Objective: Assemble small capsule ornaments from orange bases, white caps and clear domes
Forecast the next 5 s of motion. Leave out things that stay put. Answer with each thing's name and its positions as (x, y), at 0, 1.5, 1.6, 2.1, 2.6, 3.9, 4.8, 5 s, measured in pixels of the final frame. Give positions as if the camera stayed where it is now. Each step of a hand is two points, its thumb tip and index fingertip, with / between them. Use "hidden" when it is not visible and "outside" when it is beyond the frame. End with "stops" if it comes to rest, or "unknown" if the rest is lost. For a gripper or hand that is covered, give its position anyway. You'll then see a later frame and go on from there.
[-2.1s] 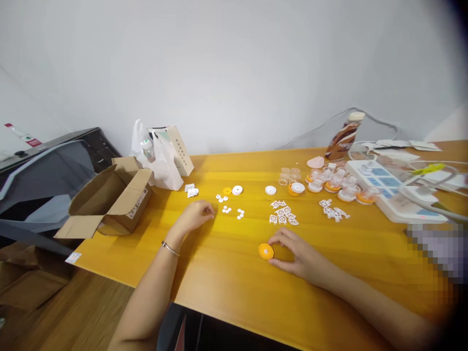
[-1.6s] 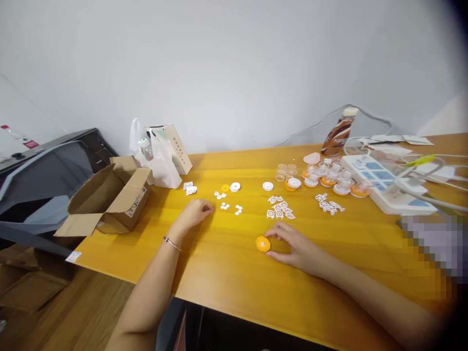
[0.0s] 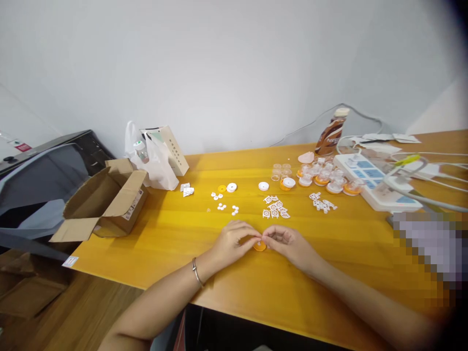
orange round base: (260, 245) (261, 241) stops
left hand: (260, 239)/(263, 238) (259, 241)/(260, 241) (259, 241)/(261, 241) (252, 241)/(258, 237) (254, 239)/(258, 236) (251, 244)/(260, 239) (225, 213)/(225, 215) (225, 214)/(223, 219)
right hand: (262, 237)/(263, 242) (263, 245)/(260, 238) (263, 245)/(260, 238) (265, 243)/(259, 236) (266, 238)/(258, 237) (265, 242)/(260, 239) (265, 242)/(261, 231) (265, 243)/(260, 232)

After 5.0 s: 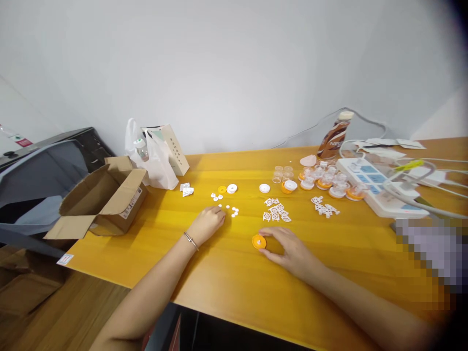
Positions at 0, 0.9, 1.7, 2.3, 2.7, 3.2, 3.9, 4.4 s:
orange round base: (259, 242) (260, 243) (259, 235) (263, 231) (265, 227) (265, 227) (262, 234) (262, 234)
small white gear: (222, 211) (255, 240) hidden hidden hidden hidden hidden hidden
small white gear: hidden hidden hidden (221, 206) (219, 206) (231, 214) (259, 232) (260, 232)
left hand: (224, 215)/(223, 221) (254, 247)/(256, 245) (257, 237)/(258, 237) (226, 211)/(226, 206) (221, 210)/(221, 209) (216, 212)/(220, 214) (254, 242)/(264, 237) (254, 246)/(263, 241)
right hand: (265, 246)/(260, 235) (264, 248)/(260, 235) (263, 241)/(261, 230) (267, 235)/(262, 223) (268, 235)/(266, 221) (268, 235)/(266, 222) (263, 240)/(260, 228) (264, 241)/(262, 228)

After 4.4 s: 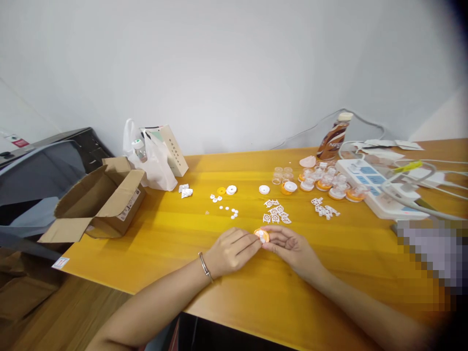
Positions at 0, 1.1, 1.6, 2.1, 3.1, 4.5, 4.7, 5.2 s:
orange round base: (262, 237) (269, 230) (268, 230) (268, 230) (265, 233) (276, 228) (274, 230) (275, 233)
white round cap: (264, 189) (264, 189) (264, 189) (264, 189) (264, 189) (263, 220) (265, 222) (270, 233)
small white gear: (260, 235) (268, 226) (267, 227) (267, 227) (265, 229) (276, 224) (274, 226) hidden
left hand: (254, 249)/(263, 244) (270, 232)/(267, 231) (268, 233)/(266, 232) (266, 232)/(263, 232) (270, 236)/(264, 231) (259, 222)/(265, 210) (264, 226)/(271, 215) (266, 236)/(282, 228)
right hand: (264, 244)/(262, 231) (271, 241)/(272, 231) (270, 239)/(271, 234) (270, 241)/(270, 233) (268, 241)/(266, 229) (278, 236)/(273, 221) (276, 238)/(269, 222) (275, 240)/(270, 227)

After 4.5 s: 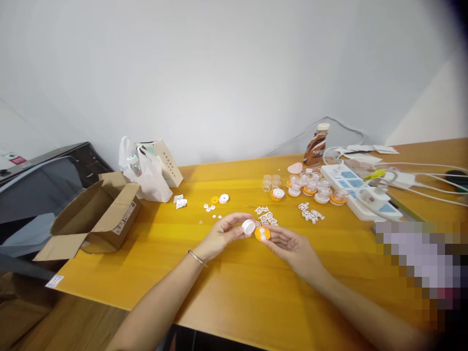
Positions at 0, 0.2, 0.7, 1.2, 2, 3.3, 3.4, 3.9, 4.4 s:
orange round base: (263, 234) (261, 236) (261, 240) (257, 244) hidden hidden hidden hidden hidden
white round cap: (249, 227) (251, 229) (257, 240) (257, 245) (253, 252) stops
left hand: (245, 229)/(251, 218) (250, 233)/(257, 222) (253, 243)/(266, 234) (255, 250)/(267, 241) (249, 261)/(258, 251) (261, 227)/(262, 218) (260, 226)/(263, 221) (257, 227)/(264, 220) (254, 223)/(258, 219)
right hand: (264, 242)/(260, 228) (263, 244)/(257, 228) (261, 246)/(257, 234) (261, 244)/(259, 240) (287, 213)/(286, 212) (268, 228)/(265, 224) (268, 229)/(268, 226) (269, 231)/(267, 231) (272, 228)/(276, 229)

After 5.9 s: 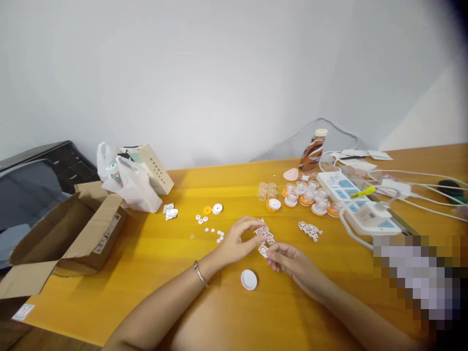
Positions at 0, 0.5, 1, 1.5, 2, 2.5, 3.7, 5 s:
white round cap with center hole: (274, 204) (274, 200) (253, 205) stops
left hand: (266, 236)/(269, 224) (277, 205)/(277, 191) (259, 211)/(258, 204) (267, 244)/(264, 246) (265, 242)/(269, 235) (261, 237)/(261, 235) (254, 248)/(262, 247) (252, 253)/(269, 255)
right hand: (267, 250)/(270, 258) (271, 250)/(274, 259) (270, 248)/(272, 256) (268, 248)/(267, 254) (270, 247)/(270, 243) (264, 257)/(265, 246) (263, 262)/(260, 250) (262, 264)/(258, 255)

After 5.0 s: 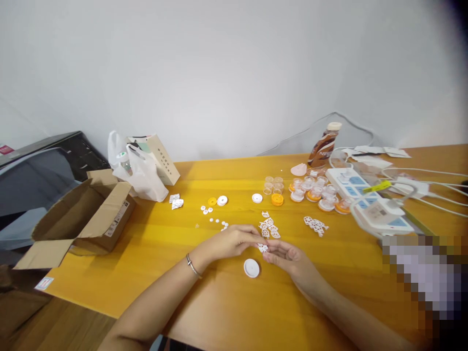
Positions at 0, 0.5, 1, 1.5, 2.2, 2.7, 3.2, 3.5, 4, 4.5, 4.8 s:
white round cap: (252, 268) (252, 268) (252, 268) (252, 256) (250, 241) (250, 243) (254, 241) (256, 239) (260, 233) stops
white perforated plastic frame: (263, 248) (268, 239) (265, 242) (246, 243) (247, 236) (249, 239) (253, 238) (254, 236) (260, 227) stops
clear plastic dome: (268, 189) (268, 189) (268, 189) (268, 189) (268, 189) (268, 189) (268, 189) (268, 188) (250, 197) (248, 219) (254, 225)
left hand: (256, 243)/(273, 245) (266, 241)/(267, 228) (269, 240)/(267, 239) (247, 244)/(248, 241) (247, 237)/(250, 235) (249, 241)/(253, 241) (263, 197)/(262, 188) (273, 190)/(268, 184) (250, 194)/(247, 188) (247, 221)/(243, 212) (252, 227)/(249, 218)
right hand: (265, 254)/(262, 245) (273, 243)/(272, 240) (267, 246)/(268, 247) (254, 261)/(252, 251) (251, 246)/(246, 240) (250, 249)/(247, 239) (254, 249)/(250, 234) (255, 247)/(251, 232) (259, 241)/(258, 224) (259, 238)/(257, 230) (258, 239)/(256, 231)

